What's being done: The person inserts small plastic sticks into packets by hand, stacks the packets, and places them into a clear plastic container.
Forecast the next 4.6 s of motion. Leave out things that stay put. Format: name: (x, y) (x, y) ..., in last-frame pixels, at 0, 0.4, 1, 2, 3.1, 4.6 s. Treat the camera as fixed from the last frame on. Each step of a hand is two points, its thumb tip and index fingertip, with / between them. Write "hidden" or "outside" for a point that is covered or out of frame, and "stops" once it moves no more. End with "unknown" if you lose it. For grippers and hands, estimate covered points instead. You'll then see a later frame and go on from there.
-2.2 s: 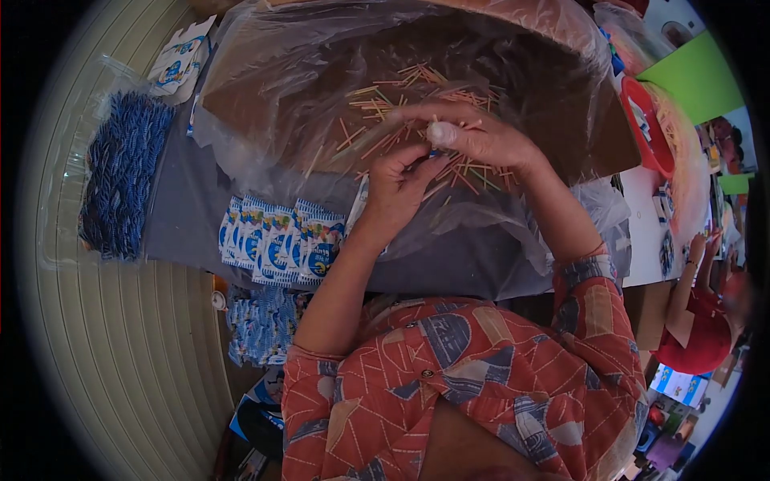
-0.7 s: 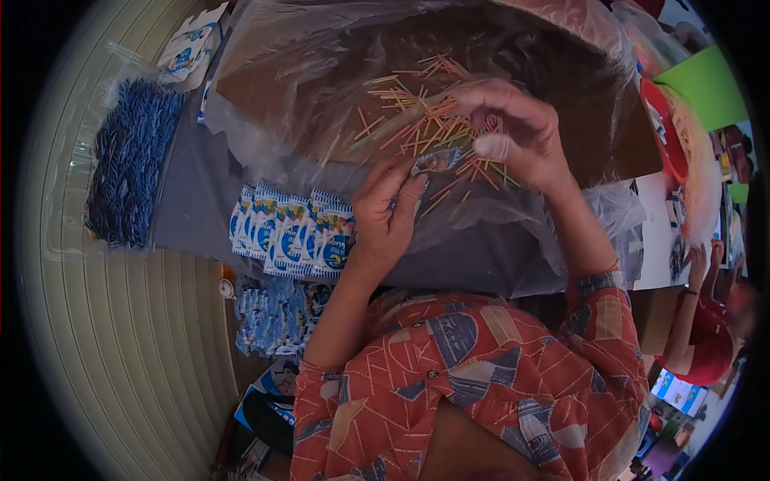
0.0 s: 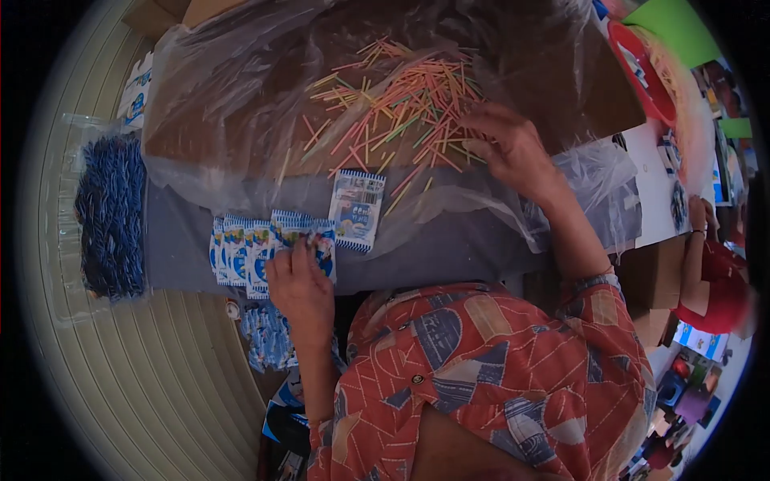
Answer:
blue and white packet: (356, 209) (356, 209) (357, 202) (353, 201) (354, 202) (387, 151)
pile of colorful plastic sticks: (403, 106) (403, 106) (403, 114) (383, 107) (388, 97) (388, 97)
handful of colorful plastic sticks: hidden hidden hidden hidden (465, 99) (498, 51)
left hand: (308, 252)/(299, 232) (374, 213)/(357, 197) (372, 219)/(367, 212) (370, 222)/(363, 207) (356, 222)/(354, 206) (382, 169)/(372, 157)
right hand: (471, 151)/(459, 125) (439, 106)/(446, 84) (449, 102)/(438, 82) (422, 129)/(388, 113) (444, 93)/(435, 92) (483, 26)/(453, 26)

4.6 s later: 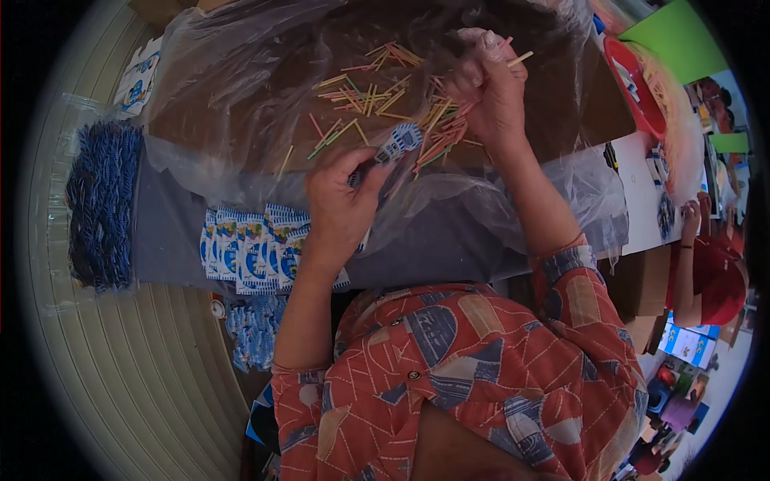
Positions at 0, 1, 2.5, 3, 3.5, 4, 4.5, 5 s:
blue and white packet: (390, 149) (398, 134) (415, 108) (414, 119) (414, 111) (402, 127) (397, 146) (395, 145)
handful of colorful plastic sticks: (503, 60) (501, 58) (493, 70) (487, 92) (450, 84) (433, 95) (410, 130) hidden
left hand: (383, 167)/(373, 154) (394, 149)/(389, 140) (415, 125)/(413, 113) (416, 129)/(414, 113) (420, 128)/(417, 112) (416, 137)/(412, 118) (413, 150)/(409, 132) (397, 162)/(394, 147)
right hand: (491, 36)/(462, 34) (488, 31)/(452, 32) (474, 39)/(434, 43) (488, 66)/(443, 59) (434, 53)/(394, 68) (455, 46)/(399, 47) (426, 125)/(406, 104) (438, 116)/(421, 101)

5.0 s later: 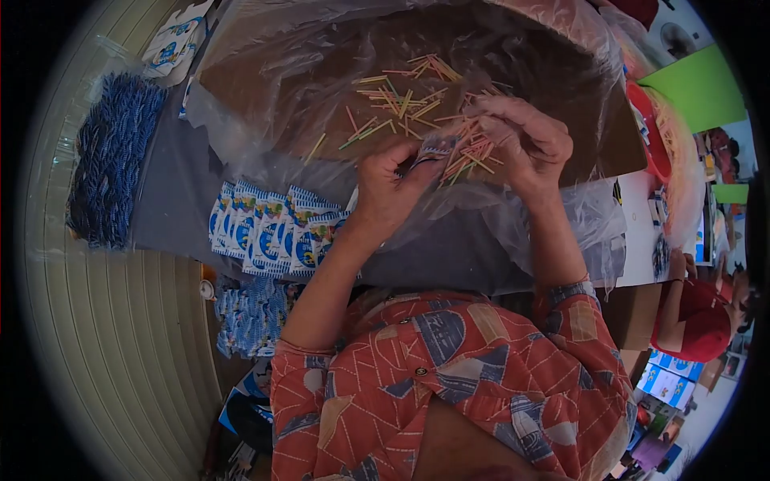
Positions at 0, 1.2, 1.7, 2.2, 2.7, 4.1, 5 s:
blue and white packet: (433, 149) (333, 251) (310, 247) (293, 239) (285, 247) hidden hidden
bunch of filled blue and white packets: (274, 230) (274, 230) (271, 233) (266, 233) (267, 249) (275, 220) (240, 230)
left hand: (432, 165)/(432, 150) (324, 260)/(309, 230) (245, 220)/(232, 206) (256, 244)/(229, 211) (269, 275)/(237, 231) (263, 259)/(232, 195) (227, 266)/(201, 219)
right hand: (486, 127)/(475, 111) (358, 280)/(344, 249) (321, 269)/(319, 235) (301, 254)/(302, 229) (292, 262)/(294, 195) (297, 221)/(265, 176) (270, 220)/(225, 204)

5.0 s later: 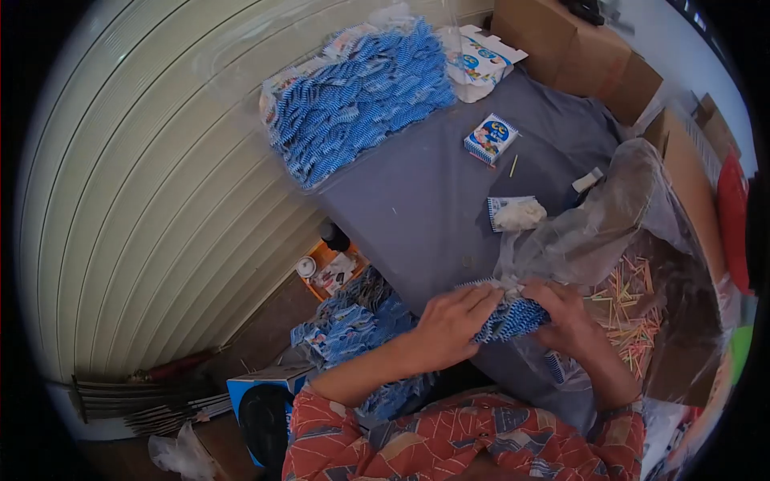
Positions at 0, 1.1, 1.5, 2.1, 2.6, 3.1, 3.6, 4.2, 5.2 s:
bunch of filled blue and white packets: (505, 313) (262, 100) (266, 97) (270, 110) (274, 95) (286, 88) (286, 88) hidden hidden
stack of empty blue and white packets: (561, 364) hidden hidden hidden hidden hidden hidden hidden (578, 353)
left hand: (473, 332)/(502, 286) (270, 114)/(221, 83) (267, 117)/(223, 86) (270, 119)/(222, 92) (271, 114)/(228, 89) (276, 119)/(252, 99) (281, 120)/(247, 99) (435, 278)/(428, 276) (576, 362)/(580, 323)
right hand: (537, 326)/(524, 290) (264, 98)/(249, 54) (254, 102)/(260, 83) (248, 103)/(249, 102) (279, 70)/(268, 52) (296, 55)/(287, 31) (321, 47)/(333, 39) (544, 375)/(545, 345) (586, 406)/(600, 383)

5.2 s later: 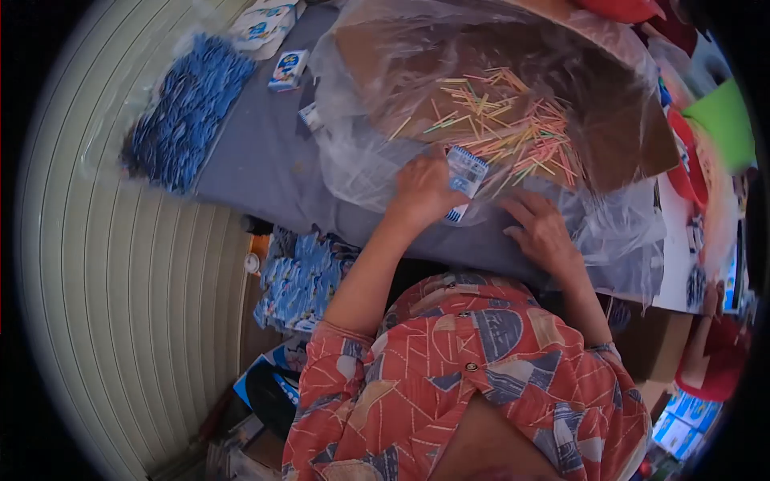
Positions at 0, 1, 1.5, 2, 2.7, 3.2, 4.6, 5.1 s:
stack of empty blue and white packets: (461, 183) (309, 194) stops
clear plastic liner bag: (493, 126) (497, 96) (498, 117) (494, 133) (480, 141) (476, 141) (464, 133) (469, 152)
left hand: (458, 191)/(436, 153) (312, 213)/(271, 162) (389, 160)/(391, 144) (383, 181)/(382, 110) (480, 225)/(488, 225) (472, 235)/(495, 210) (532, 247)/(543, 242) (421, 219)/(439, 175)
right hand: (513, 233)/(504, 198) (623, 81)/(621, 68) (576, 194)/(597, 152) (583, 129)/(590, 108) (575, 71)/(576, 62) (573, 150)/(575, 110) (549, 92)/(550, 61) (577, 90)/(581, 61)

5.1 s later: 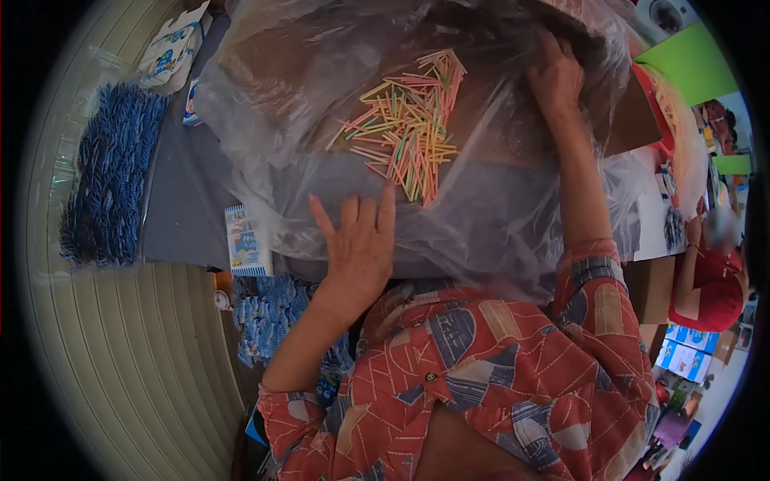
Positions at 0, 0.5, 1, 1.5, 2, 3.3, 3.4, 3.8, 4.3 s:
stack of empty blue and white packets: (248, 239) (248, 239) (248, 239) (248, 239) (258, 243) (347, 209) stops
clear plastic liner bag: (415, 144) (447, 111) (424, 121) (416, 118) stops
left hand: (379, 243)/(389, 192) (397, 105)/(419, 91) (400, 199)/(411, 186) (306, 231)/(280, 201) (266, 237)/(235, 222) (251, 140)/(251, 129) (252, 140)/(254, 129) (202, 175)/(193, 168) (368, 217)/(360, 209)
right hand: (533, 60)/(535, 27) (535, 134)/(532, 73) (544, 202)/(518, 176) (537, 228)/(526, 183) (435, 228)/(397, 207) (418, 228)/(389, 214) (425, 205)/(401, 189) (449, 68)/(458, 65) (438, 84)/(448, 73)

